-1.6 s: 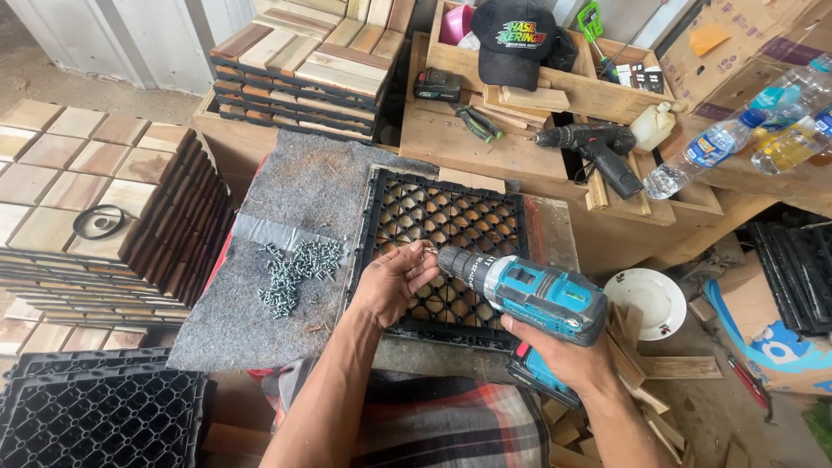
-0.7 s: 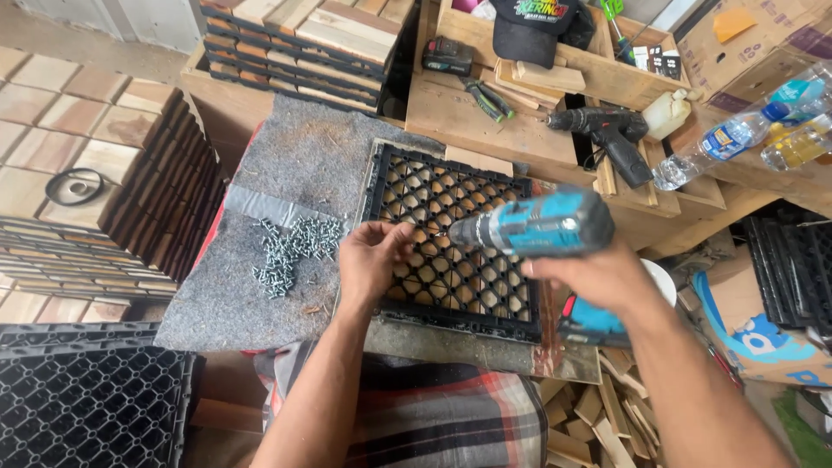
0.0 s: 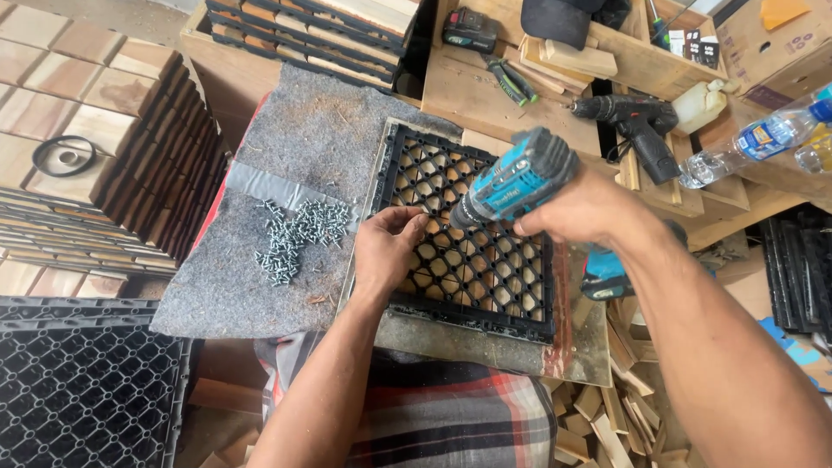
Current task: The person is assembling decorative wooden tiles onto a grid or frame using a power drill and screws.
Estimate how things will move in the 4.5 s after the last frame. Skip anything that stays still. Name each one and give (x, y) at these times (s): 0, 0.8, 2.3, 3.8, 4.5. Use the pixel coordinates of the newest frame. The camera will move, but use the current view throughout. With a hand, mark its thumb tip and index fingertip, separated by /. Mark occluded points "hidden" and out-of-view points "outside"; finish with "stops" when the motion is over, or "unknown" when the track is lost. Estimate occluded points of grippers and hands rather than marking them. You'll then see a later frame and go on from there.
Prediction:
teal cordless drill: (523, 182) (547, 241) (548, 249) (630, 289) (606, 259)
small screw: hidden hidden hidden (458, 230) (469, 245)
left hand: (426, 221)/(422, 214) (426, 215)/(428, 218) (466, 306)/(427, 224) (446, 232)/(453, 228) (466, 230)/(467, 260)
right hand: (519, 227)/(526, 225) (508, 278)/(528, 251) (533, 291)/(540, 272) (577, 317)/(593, 280) (586, 300)/(583, 273)

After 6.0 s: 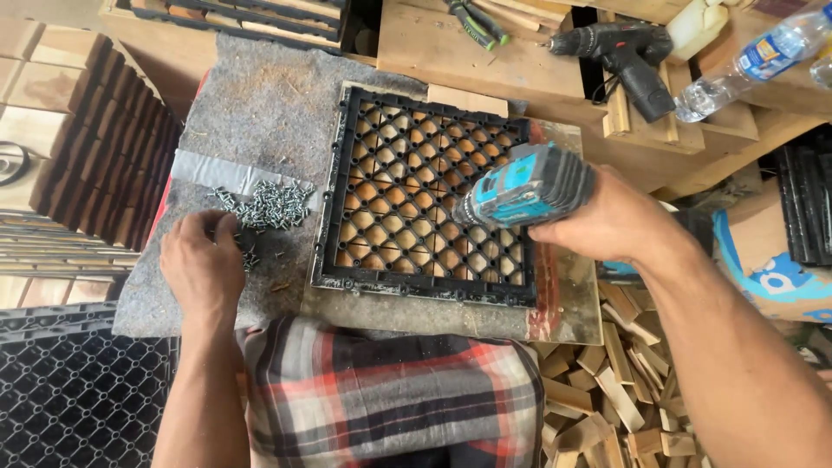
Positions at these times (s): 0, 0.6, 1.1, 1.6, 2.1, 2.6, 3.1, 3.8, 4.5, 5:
teal cordless drill: (530, 190) (626, 211) (615, 230) (611, 230) (602, 177) (569, 173) (560, 163) (662, 176) (582, 214) (589, 220)
small screw: hidden hidden (425, 194) (435, 227) hidden hidden hidden hidden hidden hidden
left hand: (230, 219)/(222, 219) (299, 190)/(289, 176) (408, 196)/(422, 182) (424, 233)/(435, 229) (456, 241)/(429, 177) (438, 223)/(427, 177) (247, 220)/(206, 198) (362, 253)/(334, 205) (364, 269)/(336, 218) (365, 279)/(335, 221)
right hand: (516, 244)/(530, 215) (575, 249)/(582, 206) (555, 267)/(564, 236) (579, 285)/(560, 204) (592, 240)/(584, 200) (571, 226)/(563, 222) (571, 222)/(548, 208) (616, 215)/(629, 179) (594, 262)/(562, 195) (605, 261)/(607, 185)

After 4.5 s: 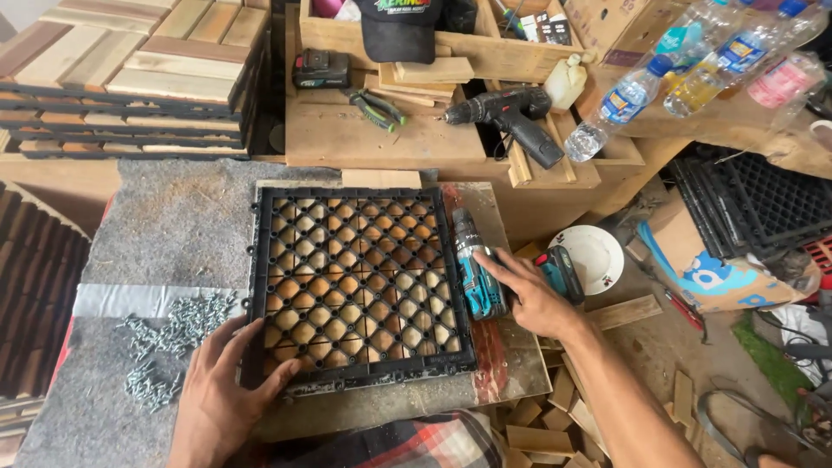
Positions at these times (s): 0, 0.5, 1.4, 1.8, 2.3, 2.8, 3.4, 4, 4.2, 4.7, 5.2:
left hand: (292, 369)/(256, 320) (293, 379)/(254, 325) (277, 410)/(285, 320) (268, 401)/(289, 319) (378, 444)/(376, 389) (379, 465)/(372, 397) (372, 463)/(370, 403) (306, 392)/(321, 313) (313, 405)/(328, 304) (304, 405)/(336, 306) (293, 394)/(333, 299)
right hand: (522, 308)/(477, 252) (531, 307)/(514, 236) (437, 380)/(385, 334) (390, 396)/(347, 319) (405, 384)/(344, 314) (405, 384)/(346, 313) (392, 391)/(352, 313) (400, 395)/(366, 304) (399, 395)/(368, 301) (409, 387)/(375, 310) (413, 385)/(373, 304)

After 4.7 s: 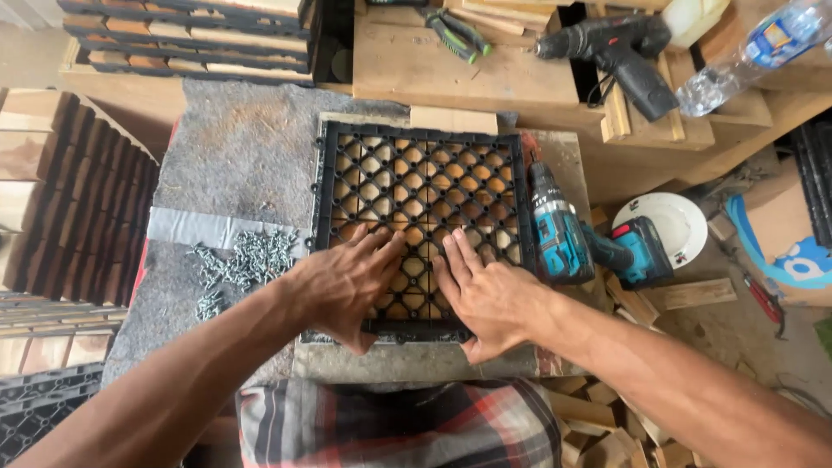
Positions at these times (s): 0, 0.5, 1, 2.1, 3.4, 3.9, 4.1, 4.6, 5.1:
wooden slat tile with black plastic grid: (424, 224) (428, 228) (429, 228) (429, 231) (481, 127) (484, 75) (481, 66) (465, 183) (429, 226)
metal jig frame with dividers: hidden hidden hidden hidden (475, 159) (481, 108) (477, 105) (476, 251) (429, 339)
left hand: (365, 354)/(401, 258) (359, 344)/(402, 252) (361, 343)/(401, 268) (357, 354)/(354, 266) (351, 114)/(322, 89) (369, 89)/(291, 53) (342, 77)/(278, 59) (343, 232)/(324, 230) (352, 368)/(370, 331)
right hand: (471, 351)/(441, 266) (481, 352)/(443, 262) (615, 274)/(599, 216) (653, 344)/(675, 326) (574, 197)/(678, 96) (541, 140)/(659, 119) (538, 140)/(649, 119) (553, 240)/(634, 182) (560, 299)/(545, 274)

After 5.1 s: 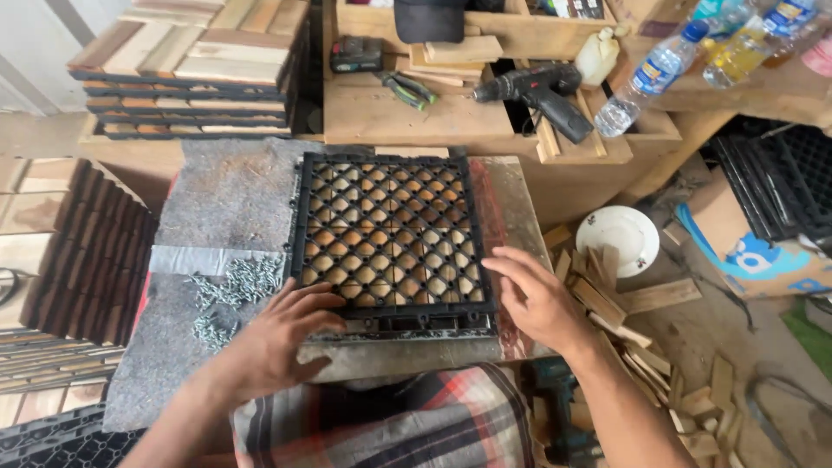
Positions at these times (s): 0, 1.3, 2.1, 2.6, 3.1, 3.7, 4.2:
wooden slat tile with black plastic grid: (387, 234) (394, 237) (409, 143) (398, 153) (381, 206) (382, 212) (328, 201)
left hand: (331, 364)/(345, 330) (340, 349)/(307, 293) (329, 152)/(275, 113) (324, 202)/(279, 169) (270, 260)/(265, 241) (269, 267)/(261, 244) (183, 283)/(191, 247)
right hand: (503, 284)/(485, 263) (477, 323)/(483, 296) (518, 131)/(522, 122) (473, 221)/(483, 200) (481, 282)/(484, 254) (473, 285)/(477, 249) (443, 266)/(430, 246)

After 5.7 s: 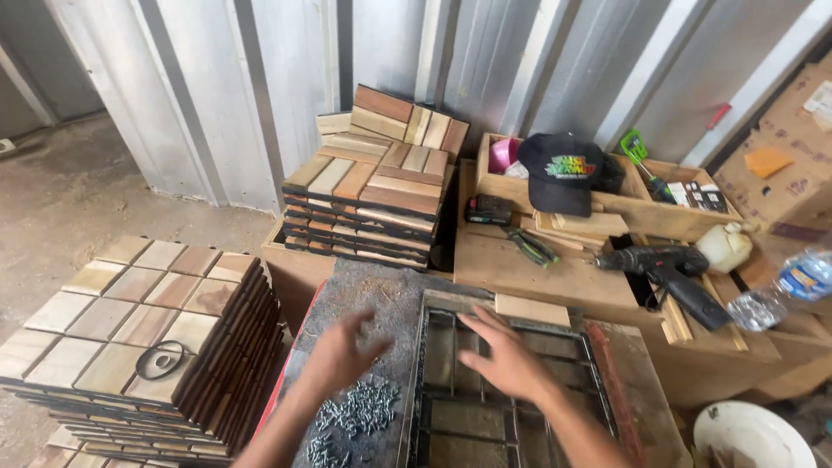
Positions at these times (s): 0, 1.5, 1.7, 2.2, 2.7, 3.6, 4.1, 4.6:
metal jig frame with dividers: (510, 396) (524, 419) (526, 419) (520, 418) (517, 406) (520, 408) (531, 416) (571, 415)
left hand: (392, 340)/(375, 310) (505, 466)/(465, 390) outside/(464, 418) (425, 433)/(403, 388) (427, 423)/(409, 386) (448, 441)/(437, 409) outside outside/(526, 438)
right hand: (462, 356)/(459, 314) outside outside outside outside/(621, 455) outside/(618, 450) outside outside

